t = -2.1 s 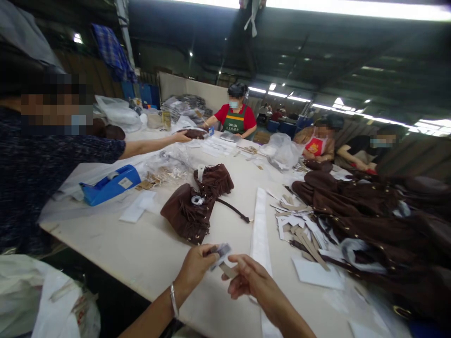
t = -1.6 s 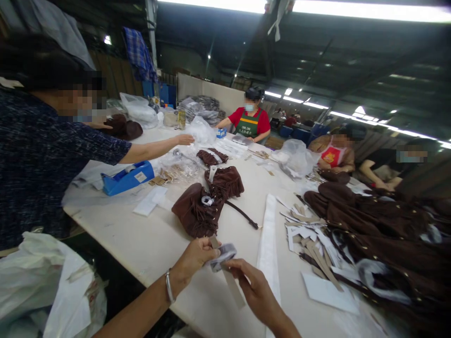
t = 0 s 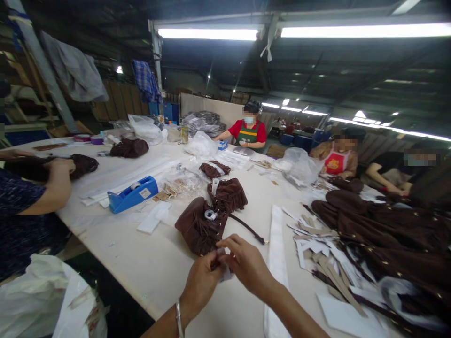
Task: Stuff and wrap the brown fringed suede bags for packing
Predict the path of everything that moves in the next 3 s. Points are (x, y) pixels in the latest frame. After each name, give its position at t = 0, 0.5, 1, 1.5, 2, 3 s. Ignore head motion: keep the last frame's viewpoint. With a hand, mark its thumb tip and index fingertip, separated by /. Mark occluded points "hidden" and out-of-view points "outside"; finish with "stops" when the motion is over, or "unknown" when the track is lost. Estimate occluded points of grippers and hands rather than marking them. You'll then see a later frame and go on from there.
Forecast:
coiled strap in clear wrap: (224, 265) (224, 273) (225, 278) (231, 270) (230, 261) (235, 272)
cardboard strip: (221, 255) (224, 264) (224, 267) (225, 271) (223, 266) (232, 285)
left hand: (228, 264)/(229, 260) (229, 265)/(224, 273) (229, 274)/(223, 277) (232, 264)/(226, 265) (226, 272)/(227, 266) (225, 285)/(234, 281)
right hand: (229, 257)/(219, 249) (233, 273)/(227, 274) (229, 264)/(225, 267) (337, 329)/(336, 319) (227, 271)/(225, 268) (235, 284)/(233, 276)

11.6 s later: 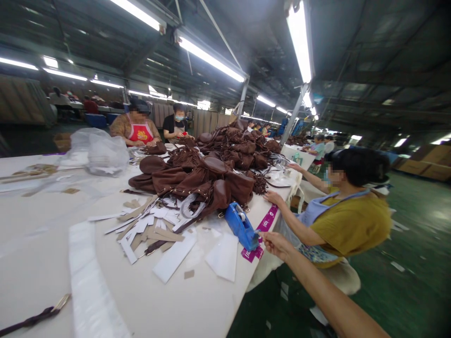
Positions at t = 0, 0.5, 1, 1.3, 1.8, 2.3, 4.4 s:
piece of clear tape: (259, 235) (257, 236) outside hidden hidden hidden hidden
right hand: (260, 235)/(261, 236) (259, 237)/(264, 244) outside unknown

